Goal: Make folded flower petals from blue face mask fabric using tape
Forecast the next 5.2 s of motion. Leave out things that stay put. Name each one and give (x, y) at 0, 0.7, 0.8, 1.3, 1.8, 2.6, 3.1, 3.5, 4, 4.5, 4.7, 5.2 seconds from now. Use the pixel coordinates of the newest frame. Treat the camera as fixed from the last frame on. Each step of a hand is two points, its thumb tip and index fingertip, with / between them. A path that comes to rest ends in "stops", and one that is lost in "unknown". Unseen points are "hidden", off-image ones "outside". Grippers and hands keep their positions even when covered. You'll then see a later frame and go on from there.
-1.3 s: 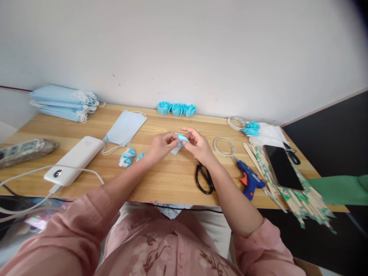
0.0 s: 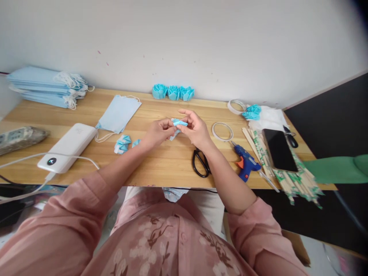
folded blue mask fabric petal: (179, 124) (178, 121) (178, 121) (178, 122) (176, 120) stops
small white tape piece: hidden hidden hidden hidden hidden hidden (195, 138) (197, 136) (199, 134) (200, 132) (200, 124) (187, 119)
left hand: (179, 130)/(173, 133) (178, 125)/(171, 128) (178, 125)/(171, 129) (179, 126)/(172, 129) (174, 123)/(169, 127) stops
right hand: (177, 126)/(179, 111) (182, 120)/(184, 107) (187, 116)/(190, 104) (183, 120)/(183, 107) (220, 103)/(217, 95) (198, 141)/(195, 142) (199, 141)/(196, 143) (198, 138)/(198, 141) (200, 136)/(198, 136) (201, 135)/(199, 132) (202, 126)/(200, 124) (190, 119)/(186, 120)

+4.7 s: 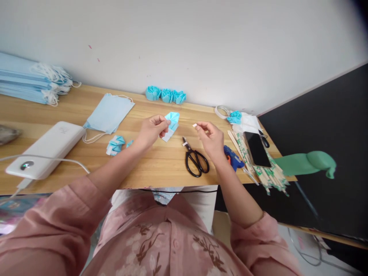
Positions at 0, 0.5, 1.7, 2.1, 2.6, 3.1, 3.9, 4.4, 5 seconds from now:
small white tape piece: (195, 125) (184, 120) (183, 122) (181, 123) (180, 123) (177, 123) hidden hidden hidden
right hand: (197, 127)/(194, 126) (187, 120)/(183, 121) (187, 123)/(185, 125) (185, 124)/(183, 126) (184, 124)/(181, 126) (182, 125)/(178, 126) (181, 125)/(175, 120) (178, 125)/(178, 111) (183, 121)/(180, 110)

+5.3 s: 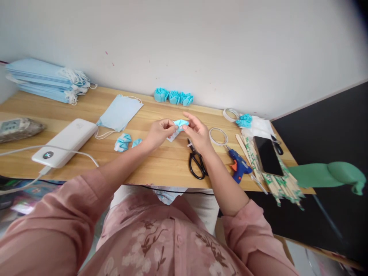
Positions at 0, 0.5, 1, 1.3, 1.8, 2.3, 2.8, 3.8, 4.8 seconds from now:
right hand: (183, 126)/(182, 114) (183, 127)/(182, 116) (182, 128)/(181, 117) (182, 128)/(181, 117) (184, 125)/(181, 115) (182, 127)/(181, 114) (181, 131)/(182, 111) stops

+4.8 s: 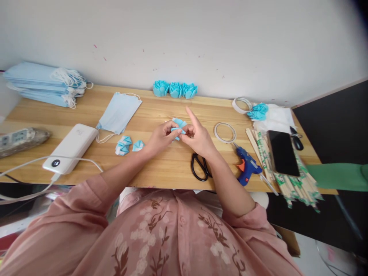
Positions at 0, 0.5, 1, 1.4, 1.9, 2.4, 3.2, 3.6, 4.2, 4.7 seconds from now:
folded blue mask fabric petal: (178, 132) (178, 132) (176, 128) (175, 129) (175, 128) (176, 126) (174, 126) (174, 127) (178, 131) (179, 133)
small white tape piece: (192, 144) (192, 144) (192, 144) (192, 143) (193, 144) (199, 137) (181, 137) (182, 139) (201, 111) (187, 113)
left hand: (184, 130)/(178, 133) (182, 129)/(176, 131) (180, 126)/(173, 129) (179, 125)/(172, 128) (179, 124)/(172, 128) (179, 122)/(171, 131) (174, 119)/(169, 130) (176, 122)/(171, 131) (181, 129)/(176, 133) (181, 130)/(178, 133)
right hand: (179, 135)/(185, 106) (190, 123)/(190, 107) (195, 149)/(193, 145) (192, 147)/(192, 146) (195, 145)/(194, 146) (203, 139)/(201, 139) (186, 147)/(182, 135) (186, 138)/(186, 140) (194, 132)/(200, 117) (180, 135)/(188, 117)

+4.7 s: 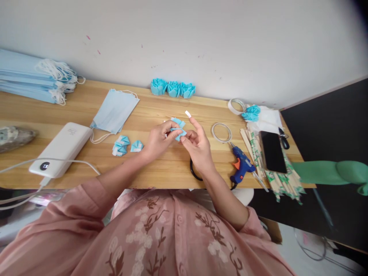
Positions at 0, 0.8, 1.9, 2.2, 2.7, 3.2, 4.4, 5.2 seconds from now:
small white tape piece: (188, 114) (195, 112) (191, 113) (190, 112) (183, 142) (179, 139) (180, 139) hidden
right hand: (181, 136)/(189, 118) (184, 137)/(195, 117) (182, 138)/(192, 117) (183, 138)/(192, 116) (188, 141)/(190, 143) (184, 140)/(185, 142) stops

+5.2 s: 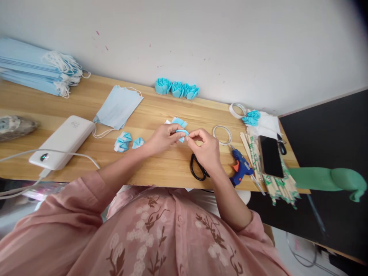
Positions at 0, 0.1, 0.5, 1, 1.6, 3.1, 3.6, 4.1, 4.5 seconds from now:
folded blue mask fabric petal: (182, 134) (183, 134) (187, 130) (186, 130) (186, 124) (186, 130) (184, 124) stops
small white tape piece: hidden hidden hidden (189, 134) (185, 130) (187, 130) (186, 126) stops
left hand: (187, 134)/(181, 139) (187, 134)/(181, 140) (191, 137)/(183, 139) (189, 136)/(181, 139) (184, 128)/(178, 133) (185, 130)/(176, 139) (183, 126)/(182, 135) (185, 126)/(182, 132) (186, 129)/(183, 135)
right hand: (188, 137)/(189, 141) (188, 138)/(189, 141) (192, 135)/(193, 139) (205, 125)/(203, 128) (190, 131)/(188, 119) (194, 126)/(192, 120) (188, 130)/(187, 133) (189, 130)/(188, 131) (187, 131)/(184, 131)

